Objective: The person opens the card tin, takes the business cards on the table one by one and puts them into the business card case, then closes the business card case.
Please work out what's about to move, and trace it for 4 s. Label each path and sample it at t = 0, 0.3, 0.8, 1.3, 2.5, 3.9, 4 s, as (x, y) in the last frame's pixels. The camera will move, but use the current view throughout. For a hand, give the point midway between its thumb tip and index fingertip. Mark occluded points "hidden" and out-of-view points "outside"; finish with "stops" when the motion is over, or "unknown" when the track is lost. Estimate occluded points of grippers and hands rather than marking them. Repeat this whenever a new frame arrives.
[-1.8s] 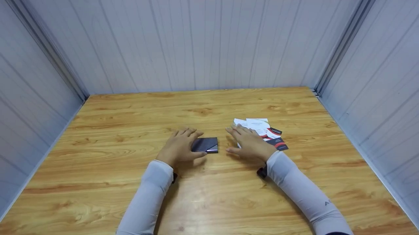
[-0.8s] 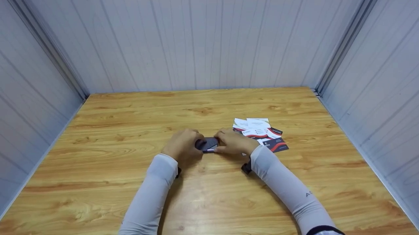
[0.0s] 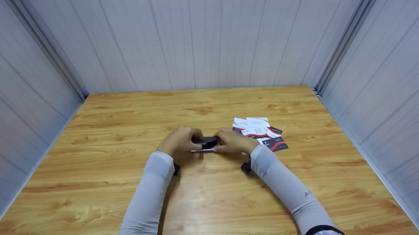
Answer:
left hand: (201, 144) (198, 140) (196, 130) (196, 126) (196, 136) stops
right hand: (211, 142) (211, 142) (214, 140) (214, 140) (214, 140) (225, 132) (229, 130)

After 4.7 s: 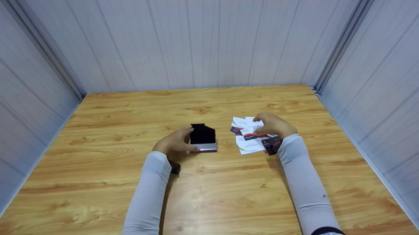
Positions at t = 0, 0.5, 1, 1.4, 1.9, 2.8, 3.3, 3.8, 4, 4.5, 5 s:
white business card with red and black wave: (253, 134) (253, 134) (253, 134) (254, 134) (254, 133) (254, 131) (251, 129) (239, 128) (234, 126) (218, 124) (208, 129)
right hand: (252, 126) (255, 130) (256, 131) (256, 131) (257, 132) (259, 123) (253, 121) (242, 121) (238, 120) (225, 119) (214, 124)

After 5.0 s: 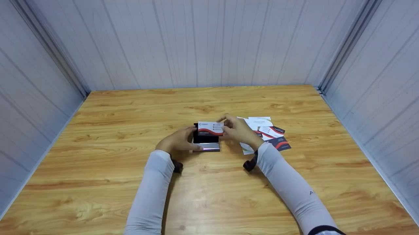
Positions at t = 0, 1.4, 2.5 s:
white business card with red and black wave: (211, 129) (205, 139) (205, 142)
right hand: (218, 124) (211, 135) (209, 141)

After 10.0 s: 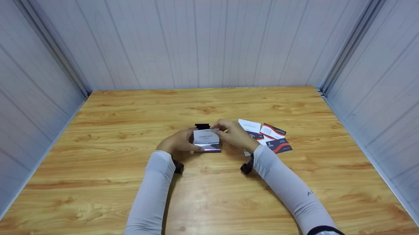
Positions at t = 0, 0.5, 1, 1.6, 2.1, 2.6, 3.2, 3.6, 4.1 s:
right hand: (211, 130) (211, 132) (211, 133) (212, 137) (211, 139) (224, 129) (248, 121) (255, 127) (253, 125)

